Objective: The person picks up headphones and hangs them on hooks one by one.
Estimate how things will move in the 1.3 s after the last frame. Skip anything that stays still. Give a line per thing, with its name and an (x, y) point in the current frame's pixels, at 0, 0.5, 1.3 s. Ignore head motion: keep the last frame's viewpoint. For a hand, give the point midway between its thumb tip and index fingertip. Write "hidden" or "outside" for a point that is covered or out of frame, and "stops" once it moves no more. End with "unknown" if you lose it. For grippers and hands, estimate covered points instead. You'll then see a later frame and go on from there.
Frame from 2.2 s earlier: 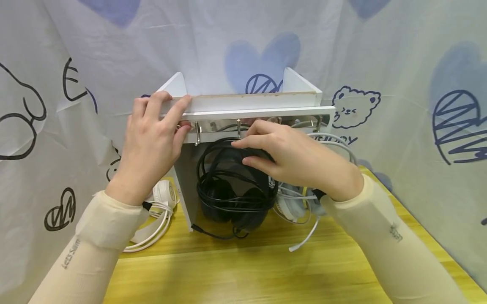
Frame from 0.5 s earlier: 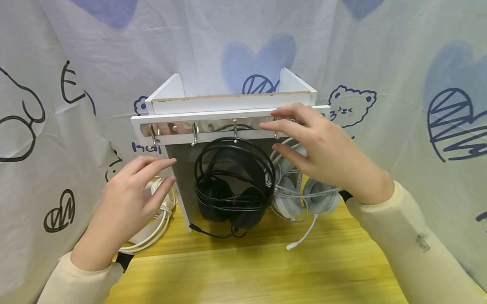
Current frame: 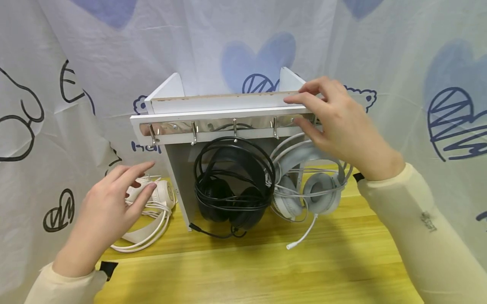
left hand: (158, 173) (152, 180) (152, 187)

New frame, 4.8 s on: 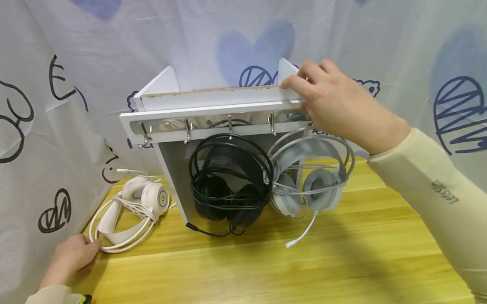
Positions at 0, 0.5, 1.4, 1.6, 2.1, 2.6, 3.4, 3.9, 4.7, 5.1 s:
white headphones with microphone: (131, 212) (124, 212) (117, 211) (116, 212) (113, 211) (115, 211) (119, 208) (121, 210) (119, 217) (120, 221)
left hand: (102, 244) (83, 223) (78, 199) (77, 196) (79, 191) (79, 191) (90, 186) (93, 182) (99, 180) (101, 183)

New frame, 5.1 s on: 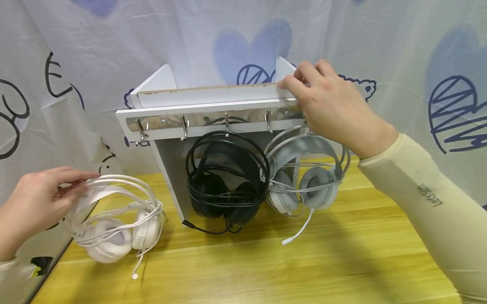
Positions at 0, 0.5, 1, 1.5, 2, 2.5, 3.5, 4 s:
white headphones with microphone: (116, 218) (121, 215) (124, 212) (128, 202) (135, 190) (142, 186) (143, 186) hidden
left hand: (98, 180) (105, 176) (107, 170) (111, 158) (116, 143) (122, 146) (119, 152) unknown

